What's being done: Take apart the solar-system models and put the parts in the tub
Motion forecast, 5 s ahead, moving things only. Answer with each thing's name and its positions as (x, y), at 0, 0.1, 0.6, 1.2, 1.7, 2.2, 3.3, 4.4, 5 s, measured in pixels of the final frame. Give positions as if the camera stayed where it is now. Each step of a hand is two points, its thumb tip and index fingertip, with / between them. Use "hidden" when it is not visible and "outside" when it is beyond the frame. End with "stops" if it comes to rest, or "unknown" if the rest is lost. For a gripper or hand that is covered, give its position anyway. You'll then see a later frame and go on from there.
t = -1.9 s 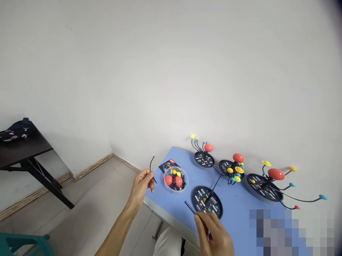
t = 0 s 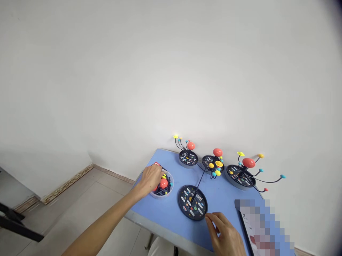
curved black rod: (205, 170) (205, 170) (205, 170) (188, 169) (191, 169) (191, 168) (193, 169) (170, 211) (154, 216)
straight black arm piece: (199, 182) (199, 182) (199, 182) (188, 183) (190, 183) (191, 182) (193, 179) (185, 239) (172, 240)
left hand: (162, 173)/(162, 180) (172, 182)/(172, 187) (184, 201)/(189, 199) (184, 199)/(188, 202) (184, 200)/(187, 201) (184, 199)/(187, 201) (186, 196)/(189, 200) (179, 205)/(177, 213) (168, 205)/(166, 215)
right hand: (206, 216)/(201, 217) (208, 209)/(203, 211) (197, 200)/(192, 203) (188, 191)/(190, 201) (189, 190)/(192, 197) (190, 188)/(194, 195) (192, 182)/(196, 188) (189, 241)/(198, 250) unknown

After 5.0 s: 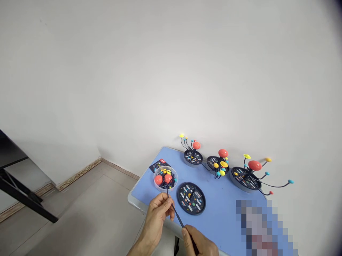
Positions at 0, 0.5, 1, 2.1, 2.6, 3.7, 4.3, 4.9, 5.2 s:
curved black rod: (168, 193) (162, 190) (142, 168) hidden hidden hidden hidden hidden hidden
left hand: (173, 196)/(171, 206) (169, 192)/(167, 204) (146, 168)/(144, 177) (161, 170)/(163, 175) (167, 183)/(164, 186) (192, 207)/(192, 202) (196, 209)/(192, 196) (197, 213)/(192, 197) (196, 214)/(192, 197)

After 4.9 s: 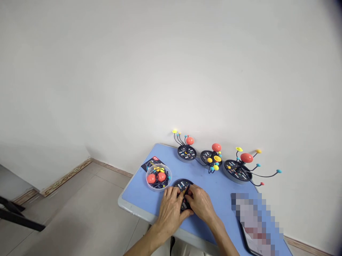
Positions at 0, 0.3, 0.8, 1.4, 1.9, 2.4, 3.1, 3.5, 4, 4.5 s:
short black center post: (187, 191) (187, 190) (187, 190) (187, 189) (186, 189) (188, 189) (187, 190) (187, 189) (189, 192) (194, 173)
left hand: (192, 210)/(187, 194) (190, 211)/(186, 194) (192, 212)/(187, 194) (192, 213)/(188, 193) (192, 213)/(187, 196) (191, 213)/(188, 193) (192, 213)/(188, 196) (193, 213)/(187, 194) (196, 217)/(184, 186) (197, 220)/(185, 187)
right hand: (190, 195)/(188, 197) (188, 192)/(187, 197) (188, 192)/(187, 197) (187, 193)/(185, 196) (187, 192)/(184, 196) (186, 193)/(185, 195) (185, 188)/(185, 197) (185, 188)/(187, 197) (186, 192)/(188, 201) (191, 175)/(191, 183)

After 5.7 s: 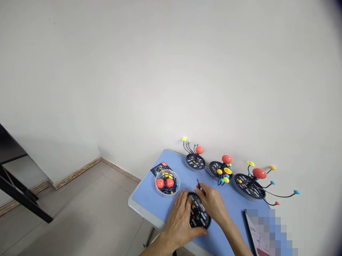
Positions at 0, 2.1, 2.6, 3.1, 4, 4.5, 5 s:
left hand: (207, 237)/(193, 196) (168, 187)/(173, 185) (166, 183)/(169, 184) (167, 185)/(167, 187) (165, 182)/(168, 175) (164, 177)/(168, 174) (174, 203)/(176, 213)

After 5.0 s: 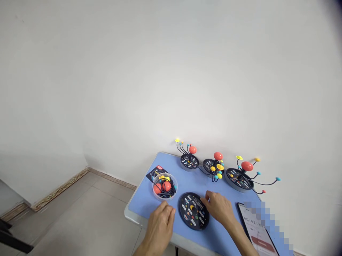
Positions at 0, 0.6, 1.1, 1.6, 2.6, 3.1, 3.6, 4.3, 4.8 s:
round black base disc: (193, 210) (189, 203) (170, 177) (165, 186) (166, 189) (166, 188) (166, 173) (163, 156) (164, 155)
clear plastic tub of parts: (165, 187) (165, 187) (165, 187) (165, 193) (166, 193) (166, 193) (166, 179) (163, 161) (164, 160)
left hand: (172, 207)/(175, 217) (175, 202)/(176, 192) (152, 182)/(154, 183) (154, 181)/(155, 180) (154, 185)/(155, 181) (155, 183)/(158, 184) (155, 166)/(156, 168) (156, 152)/(158, 154) (157, 152)/(160, 156)
right hand: (204, 197)/(206, 202) (203, 199)/(203, 207) (184, 177)/(180, 182) (179, 183)/(176, 185) (179, 185)/(178, 188) (179, 181)/(178, 186) (176, 168)/(174, 174) (171, 156)/(171, 157) (172, 157)/(172, 158)

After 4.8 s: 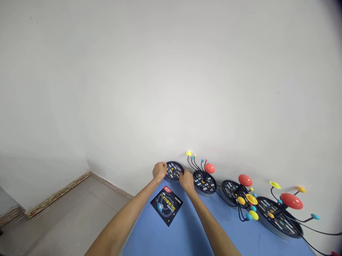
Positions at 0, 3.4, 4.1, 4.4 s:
black instruction booklet: (166, 206) (162, 221) (162, 206) (162, 201)
solar-system model with red sun: (205, 180) (198, 227) (200, 232) (199, 229)
left hand: (165, 165)/(168, 170) (158, 219)/(165, 214) (150, 198)/(151, 192) (153, 195)/(151, 193)
right hand: (183, 173)/(182, 173) (211, 228)/(217, 234) (216, 234)/(220, 242) (215, 232)/(220, 242)

